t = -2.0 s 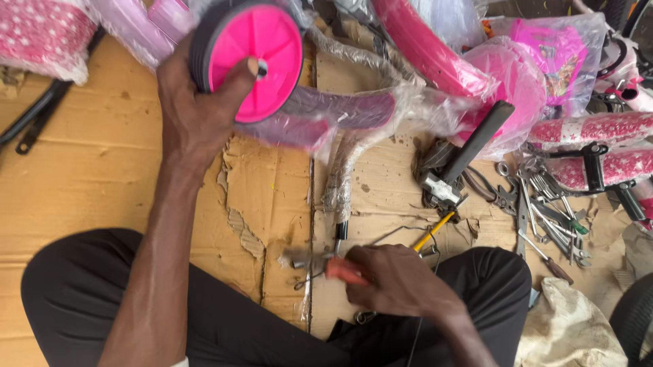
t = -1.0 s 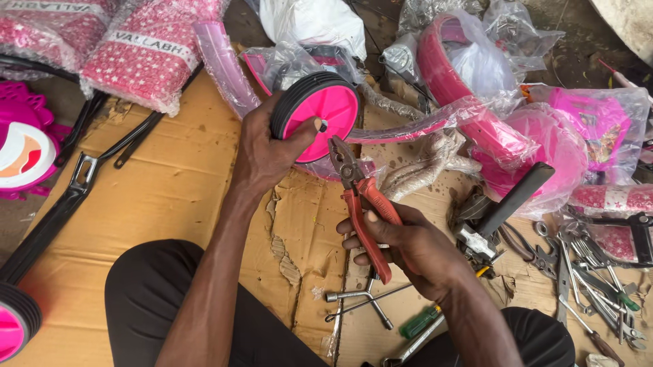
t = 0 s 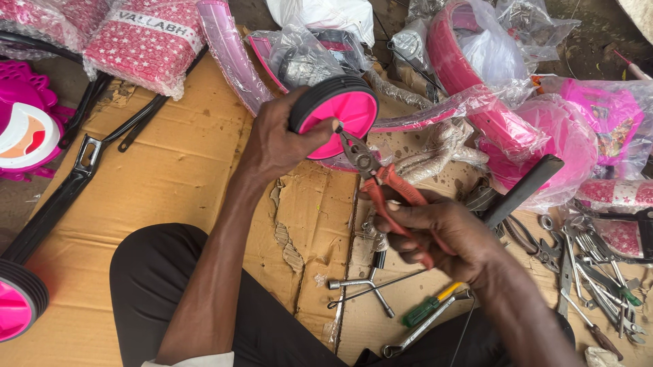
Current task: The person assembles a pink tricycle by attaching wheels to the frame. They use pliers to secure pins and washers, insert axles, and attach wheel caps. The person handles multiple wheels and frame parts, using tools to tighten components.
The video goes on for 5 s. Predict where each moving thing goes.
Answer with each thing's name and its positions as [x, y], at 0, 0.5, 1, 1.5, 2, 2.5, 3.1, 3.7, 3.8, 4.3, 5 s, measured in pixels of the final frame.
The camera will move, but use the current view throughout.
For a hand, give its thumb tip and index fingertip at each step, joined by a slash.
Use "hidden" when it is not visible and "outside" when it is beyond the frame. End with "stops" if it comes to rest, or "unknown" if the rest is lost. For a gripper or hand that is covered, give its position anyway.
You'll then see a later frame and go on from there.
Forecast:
pink training wheel with black bracket: [336, 119] [347, 118] [324, 103] [343, 118] [323, 115] [330, 167] [308, 154] [311, 165] [312, 168] [309, 163] [311, 149]
red-handled pliers: [380, 180] [402, 167] [370, 178] [358, 190] [395, 185] [382, 214] [352, 232] [350, 221] [349, 223] [346, 224] [340, 212]
left hand: [333, 123]/[330, 105] [348, 126]/[338, 110] [325, 106]/[319, 82] [342, 127]/[333, 107] [276, 92]/[298, 83] [339, 135]/[349, 136] [322, 108]/[322, 115] [338, 122]/[330, 138] [339, 126]/[333, 140] [333, 113]/[329, 127] [315, 91]/[321, 104]
right hand: [391, 208]/[369, 199] [433, 188]/[422, 136] [386, 206]/[366, 193] [386, 205]/[355, 208] [405, 230]/[395, 224] [385, 242]/[384, 239] [376, 259]/[353, 243] [381, 236]/[348, 231] [380, 237]/[347, 231] [364, 243]/[344, 239] [378, 226]/[323, 229]

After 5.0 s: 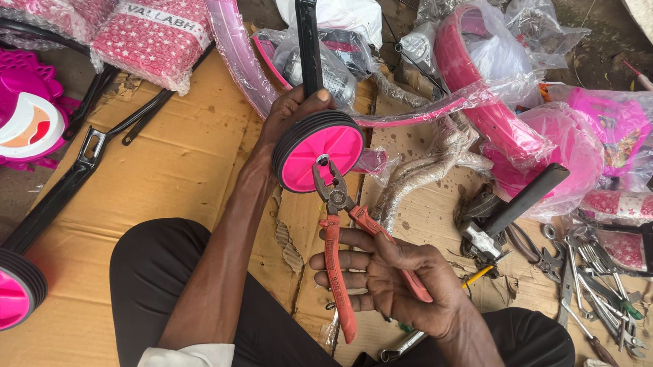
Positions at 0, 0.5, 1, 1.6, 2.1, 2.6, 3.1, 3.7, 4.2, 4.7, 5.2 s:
pink training wheel with black bracket: [318, 152] [319, 156] [317, 157] [317, 159] [318, 162] [317, 164] [313, 148] [58, 217] [56, 267] [54, 318] [54, 318]
red-handled pliers: [345, 217] [346, 218] [350, 220] [352, 219] [352, 221] [353, 221] [354, 234] [340, 255] [349, 256] [436, 245] [424, 248]
left hand: [325, 93]/[330, 107] [329, 98]/[331, 110] [333, 101]/[334, 115] [335, 105]/[334, 117] [338, 108]/[335, 122] [340, 112]/[334, 125] [323, 93]/[319, 105] [128, 147]/[115, 144] [194, 157]/[183, 156] [342, 155]/[329, 155] [395, 144]/[379, 148]
right hand: [383, 233]/[327, 233] [383, 235]/[331, 236] [376, 243]/[340, 235] [383, 234]/[338, 233] [386, 231]/[338, 233] [379, 240]/[342, 235] [353, 267]/[355, 231] [358, 288]/[348, 242] [361, 273]/[354, 257] [441, 271]/[443, 243] [427, 263]/[432, 246]

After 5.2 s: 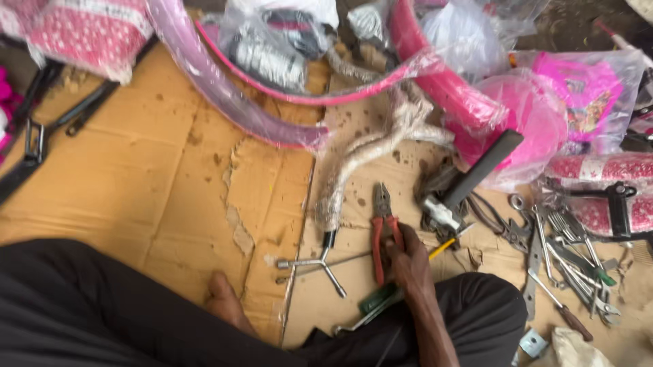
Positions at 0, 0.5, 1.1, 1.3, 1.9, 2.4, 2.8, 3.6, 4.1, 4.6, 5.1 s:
red-handled pliers: [386, 224] [372, 242] [342, 190] stops
plastic-wrapped purplish pink mudguard: [222, 97] [222, 97] [222, 97] [219, 107] [199, 48] [153, 45] stops
clear plastic parts bag: [296, 31] [296, 31] [296, 31] [296, 31] outside [278, 10] [268, 148] [262, 130] [247, 150] [242, 141] [240, 135]
left hand: [296, 116]/[287, 123] [222, 37]/[222, 62] [208, 96]/[212, 107] [212, 118]/[201, 126] [240, 84]/[216, 58] [181, 70]/[209, 79] [214, 83]/[233, 96] [259, 120]/[260, 106] [249, 110]/[247, 118] [250, 116]/[246, 121] [248, 109]/[250, 118]
right hand: [390, 238]/[397, 221] [388, 256]/[390, 238] [356, 149]/[357, 137] [311, 68]/[311, 60] outside outside [302, 71]/[311, 65] [281, 106]/[298, 90] [273, 130]/[275, 118] [250, 122]/[252, 116] [250, 110]/[254, 106]

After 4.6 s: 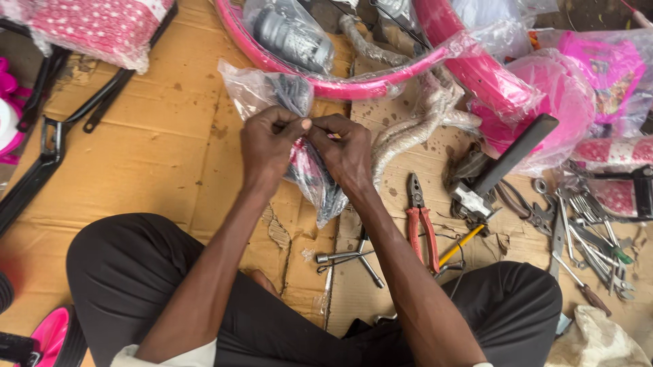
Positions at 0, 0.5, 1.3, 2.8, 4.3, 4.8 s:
clear plastic parts bag: [296, 148] [295, 141] [297, 148] [303, 156] [318, 121] [309, 146]
left hand: [308, 121]/[302, 126] [306, 113]/[307, 123] [313, 116]/[299, 135] [291, 90]/[290, 110] [235, 57]/[230, 83] [229, 102]/[202, 104]
right hand: [309, 129]/[309, 121] [313, 117]/[314, 110] [312, 122]/[308, 117] [324, 185]/[351, 148] [413, 107]/[420, 140] [382, 148]/[379, 158]

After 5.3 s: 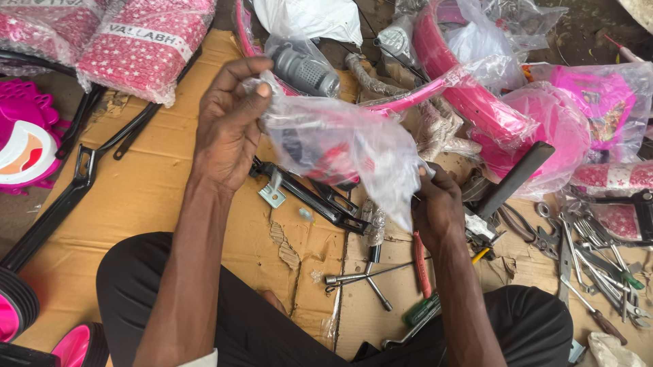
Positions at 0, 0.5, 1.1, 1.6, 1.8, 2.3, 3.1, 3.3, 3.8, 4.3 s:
clear plastic parts bag: [342, 148] [314, 106] [353, 182] [426, 147] [434, 142] [589, 15] [500, 47] stops
pair of black metal brackets: [311, 197] [311, 197] [311, 197] [311, 197] [311, 197] [311, 197] [311, 197] [311, 197] [311, 197] [293, 189]
left hand: [269, 97]/[264, 72] [214, 80]/[203, 52] [341, 177]/[354, 164] [249, 124]/[246, 120] [256, 135]/[254, 130] [261, 135]/[260, 130] [241, 128]/[234, 120] [248, 129]/[246, 124] [242, 125]/[239, 119] [263, 187]/[284, 169]
right hand: [418, 171]/[409, 163] [423, 149]/[416, 140] [350, 188]/[370, 149] [435, 172]/[437, 161] [469, 155]/[466, 142] [561, 26]/[555, 32] [285, 206]/[278, 195] [269, 210]/[271, 203] [269, 218]/[275, 204] [325, 181]/[329, 185]

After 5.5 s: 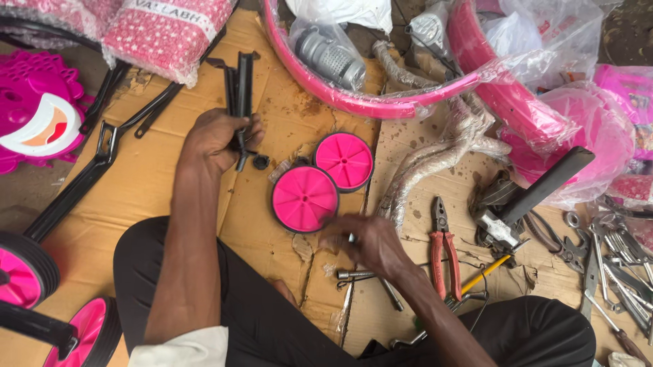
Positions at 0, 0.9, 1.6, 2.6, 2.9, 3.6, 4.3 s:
small pink wheel with black tyre: [343, 161] [344, 172] [404, 120] [367, 129] stops
pair of black metal brackets: [239, 102] [265, 109] [258, 108] [274, 112] [269, 110] [235, 106] [254, 96]
small silver metal plates: [351, 239] [377, 192] [410, 146] [397, 196] [647, 291] hidden hidden
left hand: [247, 116]/[249, 113] [272, 131]/[277, 130] [271, 134]/[265, 125] [282, 138]/[283, 132] [282, 138]/[279, 133] [242, 121]/[247, 120] [253, 129]/[244, 125]
right hand: [335, 233]/[329, 218] [376, 165]/[368, 166] [394, 153]/[396, 146] [399, 170]/[389, 165] [618, 276]/[631, 278] [586, 271]/[596, 262] [282, 174]/[278, 161]

